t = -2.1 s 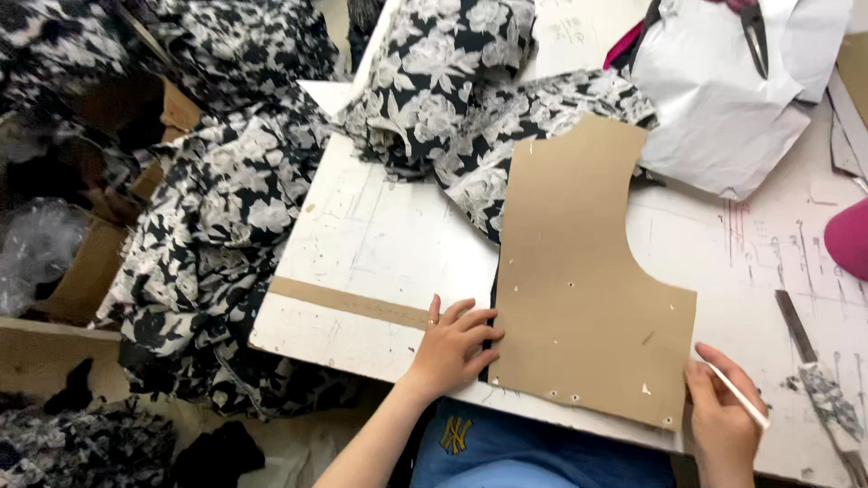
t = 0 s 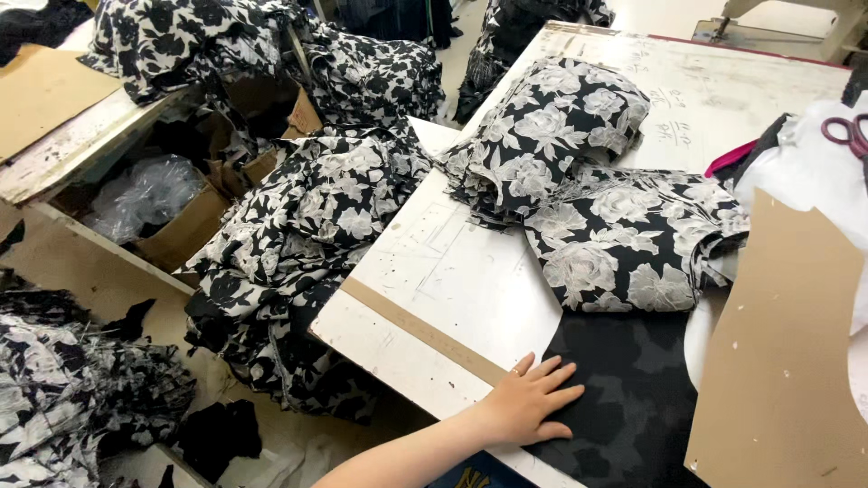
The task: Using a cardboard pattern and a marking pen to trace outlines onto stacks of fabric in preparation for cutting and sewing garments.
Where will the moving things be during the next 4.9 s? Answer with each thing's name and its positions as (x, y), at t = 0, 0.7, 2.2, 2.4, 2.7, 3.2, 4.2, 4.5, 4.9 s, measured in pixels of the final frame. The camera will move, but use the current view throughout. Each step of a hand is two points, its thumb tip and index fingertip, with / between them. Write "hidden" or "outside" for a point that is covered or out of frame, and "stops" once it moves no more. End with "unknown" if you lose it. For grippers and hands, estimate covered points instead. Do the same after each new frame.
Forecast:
brown cardboard bodice pattern: hidden hidden hidden hidden hidden (725, 365) (645, 367) (641, 363) (641, 360)
left hand: (569, 434)/(581, 389) (531, 413)/(524, 413) unknown

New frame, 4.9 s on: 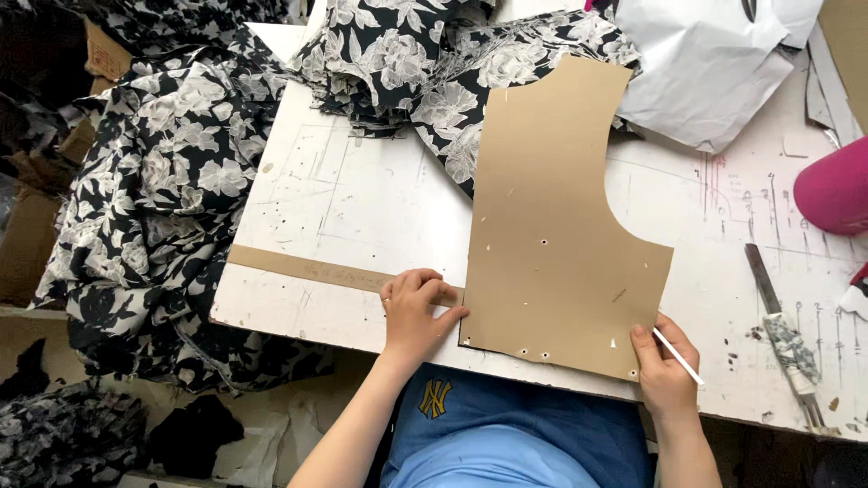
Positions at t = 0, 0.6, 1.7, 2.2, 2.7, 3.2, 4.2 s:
white marking pen: (677, 355) (676, 352) (583, 245) (571, 233) (609, 290) (605, 299) (582, 345)
left hand: (466, 309)/(453, 304) (466, 317)/(478, 290) stops
right hand: (636, 328)/(635, 311) (635, 335)/(647, 313) (561, 252)/(559, 249) (549, 241)/(557, 255) (577, 292)/(579, 293) (578, 307)/(579, 302) (557, 355)/(556, 350)

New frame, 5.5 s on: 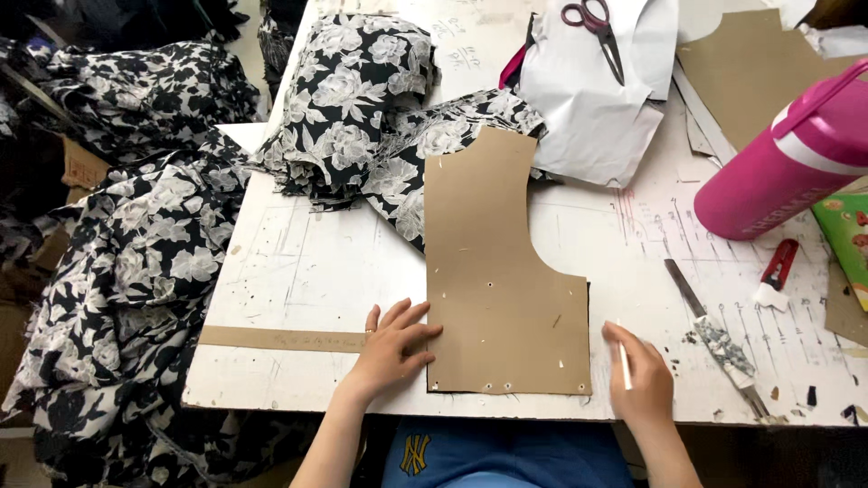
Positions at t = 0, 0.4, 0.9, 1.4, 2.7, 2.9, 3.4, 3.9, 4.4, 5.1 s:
brown cardboard bodice pattern: (495, 271) (511, 266) (621, 75) stops
white marking pen: (624, 365) (654, 360) (751, 141) (499, 114) (523, 296) (501, 165) (517, 198) (508, 156) hidden hidden
small stack of floral fabric pieces: (427, 149) (427, 149) (437, 149) (456, 156) (481, 242) (478, 247) (472, 264) (459, 275) (412, 157) (323, 68)
pink fabric strip: (511, 68) (511, 68) (511, 68) (511, 68) (511, 68) (511, 68) (493, 98) (517, 199) (520, 117) (520, 117)
left hand: (432, 355)/(440, 333) (444, 357)/(445, 332) (447, 201)/(440, 223) (427, 174)/(409, 147) (458, 197)/(426, 194) (461, 205)/(427, 201) (428, 190)/(438, 231) (454, 215)/(451, 192) (354, 84)/(357, 63) (288, 111)/(281, 86)
right hand: (609, 350)/(601, 329) (610, 344)/(616, 331) (711, 132)/(714, 128) (482, 111)/(483, 100) (491, 304)/(488, 291) (489, 166)/(488, 151) (495, 176)/(496, 178) (480, 204)/(488, 147) (475, 105)/(464, 108) (363, 109)/(335, 75)

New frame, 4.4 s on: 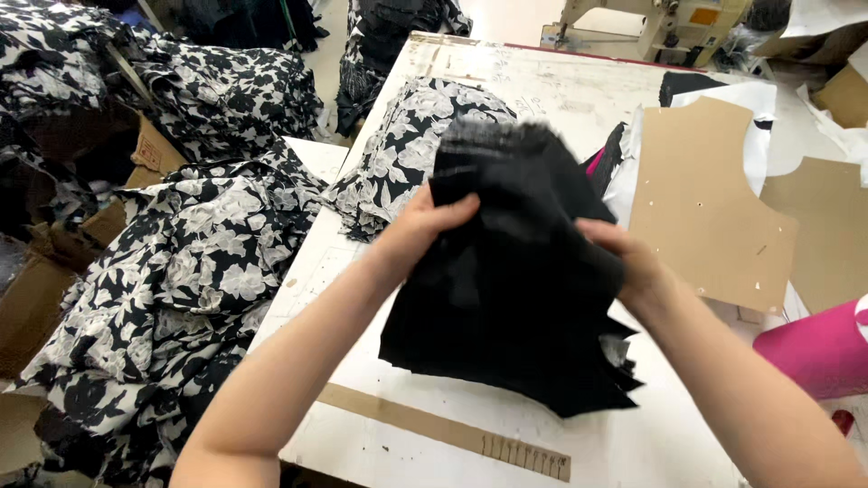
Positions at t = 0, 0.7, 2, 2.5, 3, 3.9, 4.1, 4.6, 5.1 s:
brown cardboard bodice pattern: (705, 206) (705, 206) (840, 155) (620, 367) (574, 295) stops
white marking pen: hidden hidden (822, 343) (749, 246) (707, 191) (713, 217) (642, 208) (454, 165) (468, 165)
small stack of floral fabric pieces: (509, 271) (427, 147) (518, 139) stops
crumpled white paper sheet: (726, 106) (726, 106) (698, 207) (699, 203) (701, 200) (477, 144) (447, 160) (454, 161) (450, 135)
scissors with maroon handles: (697, 158) (697, 158) (697, 158) (697, 158) (695, 156) (669, 159) (599, 158) (437, 131) (432, 122)
left hand: (481, 207)/(483, 181) (377, 169)/(376, 144) (647, 216)/(622, 214) (641, 188)/(615, 169) (659, 182)/(640, 165) (433, 114)/(418, 116) (393, 127)/(389, 138) (397, 118)/(382, 108) (436, 251)/(433, 189)
right hand: (575, 229)/(558, 222) (450, 186)/(432, 150) (815, 314)/(831, 288) (638, 480)/(642, 446) (697, 188)/(717, 180) (683, 207)/(691, 195) (614, 199)/(619, 185) (450, 153)/(450, 146) (449, 148)/(454, 138)

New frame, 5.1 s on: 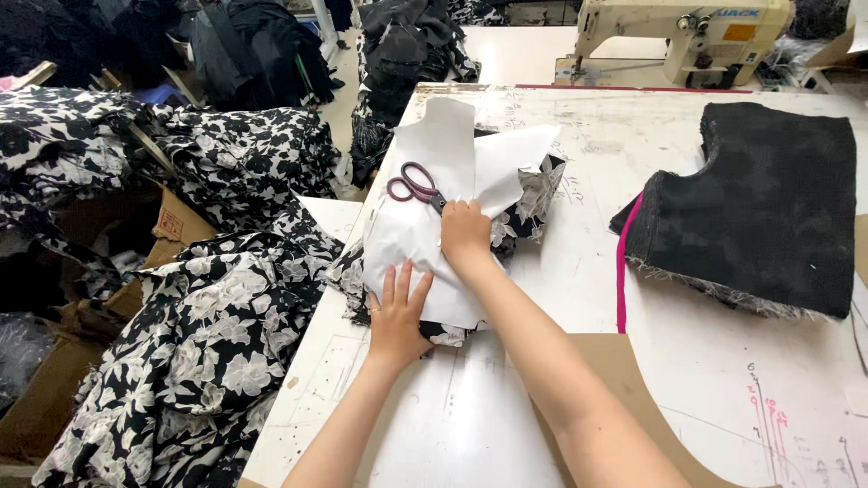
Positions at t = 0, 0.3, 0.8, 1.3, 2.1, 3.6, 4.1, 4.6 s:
brown cardboard bodice pattern: (624, 420) (624, 420) (628, 460) outside outside outside stops
white marking pen: (468, 241) (478, 242) (719, 467) outside outside (808, 281) outside outside
scissors with maroon handles: (426, 192) (435, 188) (446, 183) stops
stack of dark bodice pieces: (757, 210) (757, 210) (757, 210) (757, 210) (757, 210) (789, 192) (775, 175) (601, 474)
left hand: (439, 343)/(429, 273) (432, 311)/(425, 254) (432, 329)/(390, 258) outside/(609, 467) (655, 308)/(612, 270) (743, 199)/(711, 210) (724, 149)/(710, 168) outside
right hand: (447, 219)/(453, 207) (468, 237)/(465, 217) (686, 457)/(695, 422) outside outside (729, 291)/(831, 248) outside outside

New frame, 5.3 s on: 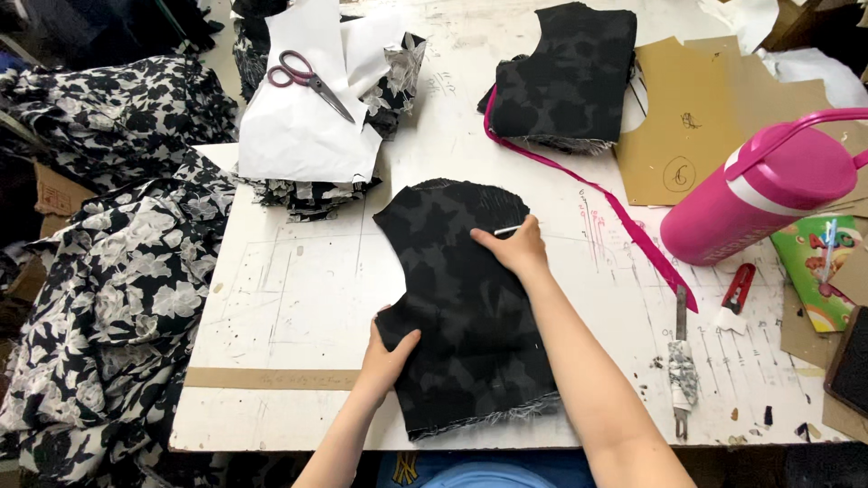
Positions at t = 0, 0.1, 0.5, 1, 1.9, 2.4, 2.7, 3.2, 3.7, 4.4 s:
brown cardboard bodice pattern: (681, 125) (681, 125) (681, 125) (681, 125) (681, 125) (689, 120) (687, 120) (727, 27) (526, 199) (551, 251)
white marking pen: (507, 230) (511, 226) (548, 231) (530, 250) (638, 172) (639, 161) (643, 168) (679, 86) (515, 268) hidden
stack of dark bodice pieces: (464, 309) (462, 309) (481, 302) (478, 297) (477, 287) stops
left hand: (415, 331)/(393, 308) (422, 331)/(405, 316) (430, 321)/(409, 312) (420, 286)/(391, 257) (483, 260)/(461, 214) (510, 291)/(495, 248) (509, 290)/(494, 248) (506, 289)/(490, 247) (460, 225)/(508, 224) (481, 316)/(484, 270)
right hand: (474, 229)/(532, 217) (471, 237)/(511, 226) (513, 231)/(541, 221) (513, 250)/(509, 232) (618, 175)/(645, 160) (614, 172)/(650, 156) (628, 184)/(659, 160) (686, 90)/(690, 95) (525, 268)/(510, 250) (660, 295)/(665, 276)

